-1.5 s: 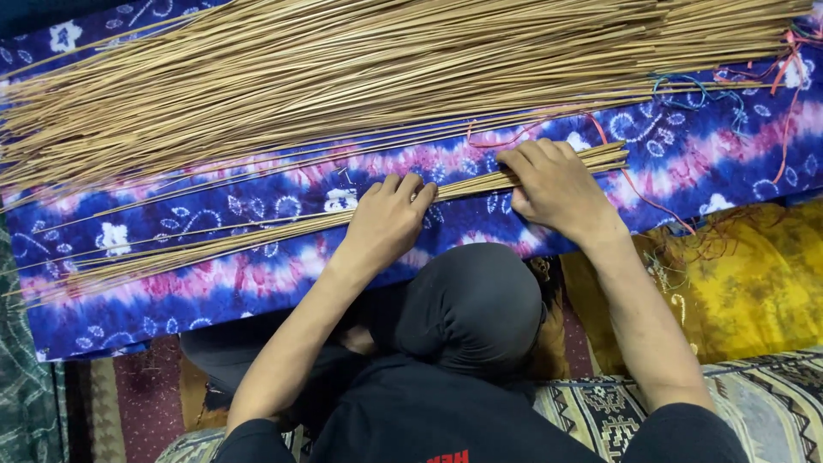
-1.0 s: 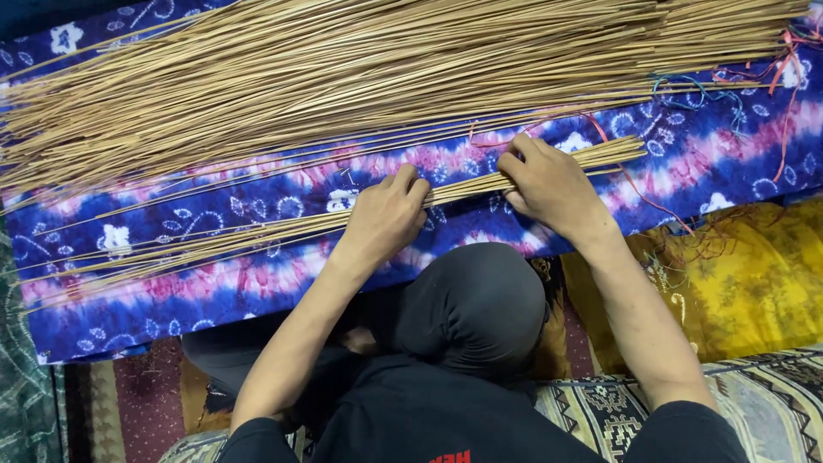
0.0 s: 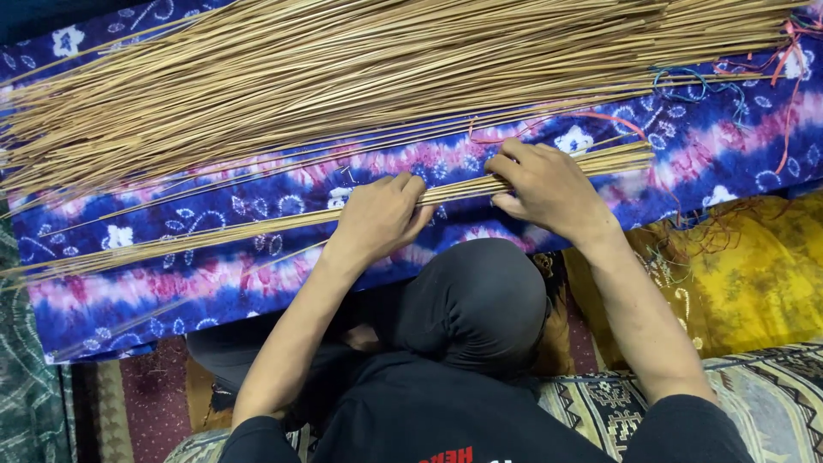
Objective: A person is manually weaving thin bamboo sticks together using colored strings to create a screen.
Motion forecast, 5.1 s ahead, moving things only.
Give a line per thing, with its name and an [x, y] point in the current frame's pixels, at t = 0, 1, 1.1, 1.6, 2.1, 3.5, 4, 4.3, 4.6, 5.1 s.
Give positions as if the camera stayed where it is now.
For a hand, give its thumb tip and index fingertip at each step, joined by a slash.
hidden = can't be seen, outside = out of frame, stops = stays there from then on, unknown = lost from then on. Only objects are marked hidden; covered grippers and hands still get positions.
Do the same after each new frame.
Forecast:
small bundle of bamboo sticks: [332, 216] [303, 220] [302, 223] [292, 223] [282, 219] [287, 231] [304, 228] [309, 229] [316, 226] [308, 229]
left hand: [426, 204]/[411, 196] [417, 196]/[394, 190] [418, 195]/[393, 191] [405, 200]/[393, 193] [415, 186]/[397, 193] [420, 203]/[401, 206] [394, 209]/[386, 206] [402, 209]/[401, 200] [353, 222]/[343, 208] [342, 222]/[338, 220]
right hand: [494, 191]/[498, 171] [656, 120]/[536, 98] [696, 106]/[575, 76] [672, 89]/[558, 71] [679, 95]/[557, 79] [460, 169]/[489, 193] [493, 158]/[520, 179] [511, 151]/[532, 174] [524, 148]/[542, 173] [519, 151]/[535, 175]

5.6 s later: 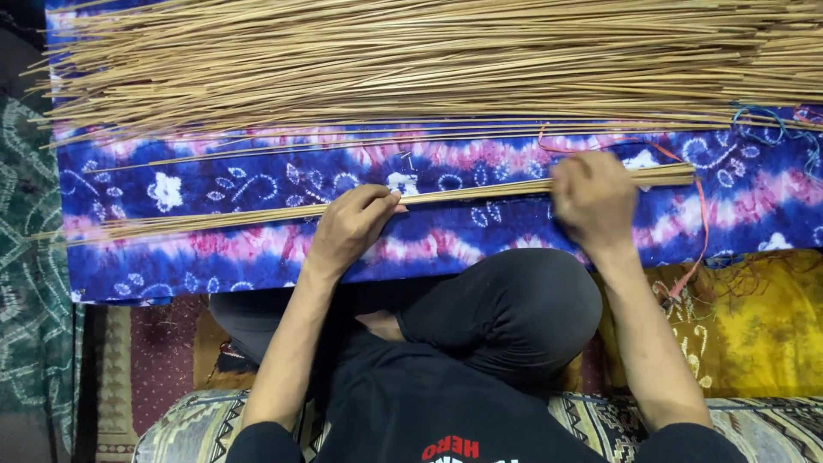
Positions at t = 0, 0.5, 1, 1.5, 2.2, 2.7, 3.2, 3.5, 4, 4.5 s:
single thin bamboo stick: hidden hidden hidden hidden hidden hidden [442, 48] [426, 80] [375, 131] [306, 154]
left hand: [396, 201]/[394, 200] [402, 201]/[400, 199] [414, 194]/[401, 200] [408, 198]/[413, 186] [427, 180]/[435, 139] [421, 61]/[421, 41] [405, 56]/[411, 44] [448, 84]/[456, 73] [448, 114]/[447, 105] [404, 142]/[405, 136]
right hand: [558, 166]/[568, 169] [483, 199]/[467, 179] [476, 200]/[469, 182] [474, 208]/[470, 177] [492, 105]/[490, 87] [521, 44]/[519, 42] [546, 44]/[542, 39] [509, 73]/[506, 68] [467, 105]/[459, 105] [522, 129]/[515, 125]

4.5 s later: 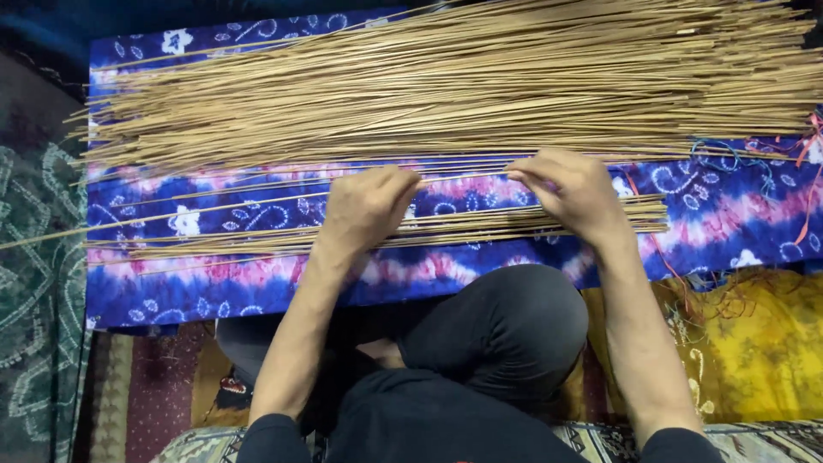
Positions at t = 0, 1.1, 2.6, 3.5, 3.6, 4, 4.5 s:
single thin bamboo stick: [328, 194] [349, 199] [319, 197] [318, 195] [318, 196] [316, 197] [314, 187]
left hand: [415, 185]/[416, 179] [427, 200]/[424, 201] [423, 192]/[402, 196] [427, 188]/[394, 194] [425, 189]/[413, 192] [435, 190]/[402, 201] [405, 188]/[405, 187]
right hand: [517, 175]/[511, 171] [496, 185]/[490, 189] [458, 183]/[451, 181] [456, 181]/[450, 182] [457, 181]/[452, 182] [467, 184]/[459, 185] [492, 180]/[485, 177]

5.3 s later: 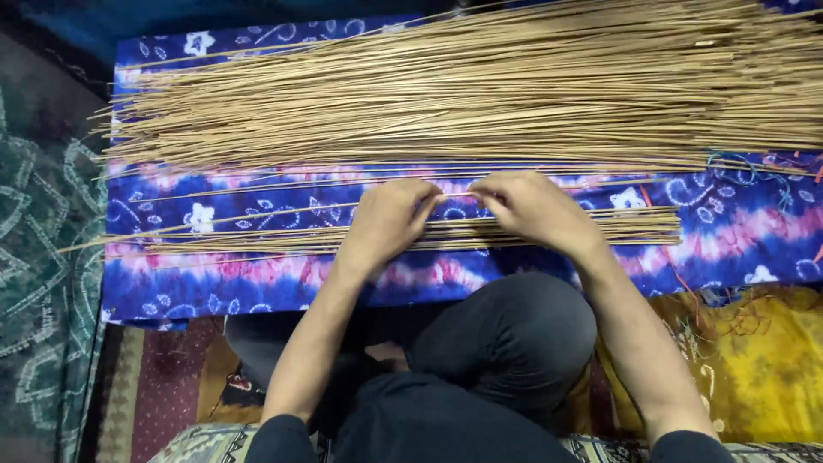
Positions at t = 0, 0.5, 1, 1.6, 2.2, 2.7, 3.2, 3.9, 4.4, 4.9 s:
single thin bamboo stick: [379, 201] [393, 190] [424, 204] [462, 200] [471, 204] [499, 196] [525, 201] [467, 183] [485, 199] [485, 195]
left hand: [434, 201]/[436, 201] [404, 192]/[404, 193] [416, 208]/[419, 204] [416, 209]/[419, 197] [402, 217]/[405, 211] [402, 202]/[408, 195] [419, 205]/[422, 202] [383, 188]/[388, 182] [417, 213]/[399, 212] [432, 209]/[432, 207]
right hand: [487, 204]/[475, 203] [481, 193]/[471, 191] [465, 202]/[460, 200] [459, 206]/[454, 202] [467, 210]/[458, 206] [469, 200]/[466, 199] [460, 205]/[456, 203] [475, 194]/[467, 190] [471, 207]/[469, 205] [470, 200]/[474, 203]

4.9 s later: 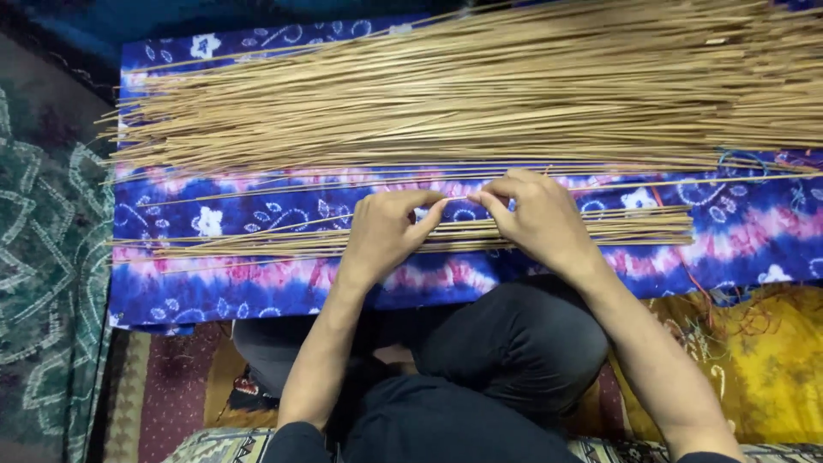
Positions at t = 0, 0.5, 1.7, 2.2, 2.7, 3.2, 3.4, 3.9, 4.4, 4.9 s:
single thin bamboo stick: [495, 194] [484, 192] [554, 200] [612, 199] [558, 197] [535, 197] [553, 195] [625, 192] [628, 182] [634, 192]
left hand: [441, 209]/[442, 206] [443, 208]/[445, 203] [413, 197]/[417, 191] [431, 209]/[435, 205] [402, 204]/[405, 199] [419, 209]/[427, 203] [407, 203]/[409, 203] [411, 204]/[413, 207] [415, 209]/[418, 212] [409, 206]/[414, 207]
right hand: [480, 199]/[484, 202] [479, 193]/[482, 196] [473, 202]/[467, 202] [462, 214]/[458, 216] [472, 209]/[463, 207] [479, 209]/[466, 205] [476, 203]/[463, 202] stops

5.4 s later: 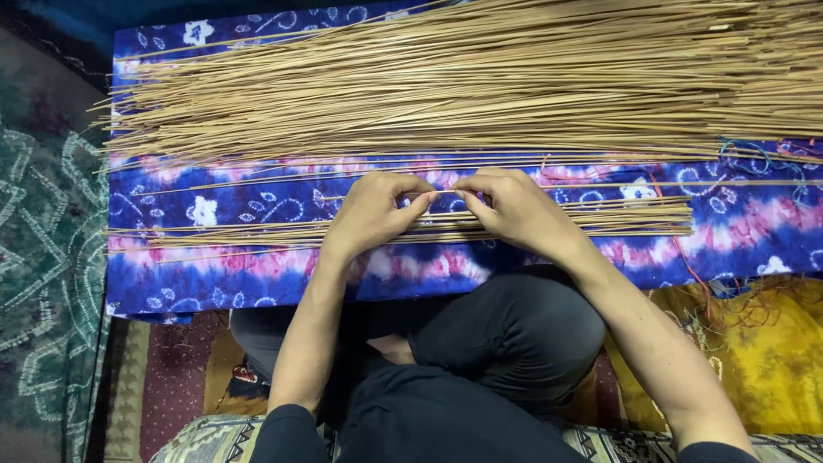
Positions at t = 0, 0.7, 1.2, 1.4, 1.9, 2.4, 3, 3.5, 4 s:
single thin bamboo stick: [637, 184] [631, 181] [622, 176] [629, 189] [632, 186] [610, 210] [601, 207] [606, 204] [578, 191]
left hand: [428, 202]/[432, 200] [442, 204]/[421, 210] [425, 192]/[414, 202] [389, 190]/[392, 197] [354, 187]/[361, 198] [354, 180]/[376, 181] [372, 183]/[392, 183] [410, 201]/[422, 199] [402, 191]/[417, 191]
right hand: [469, 199]/[454, 195] [470, 200]/[462, 199] [474, 194]/[466, 193] [476, 192]/[467, 190] [479, 190]/[469, 192] [458, 192]/[448, 189] [454, 193]/[443, 192] stops

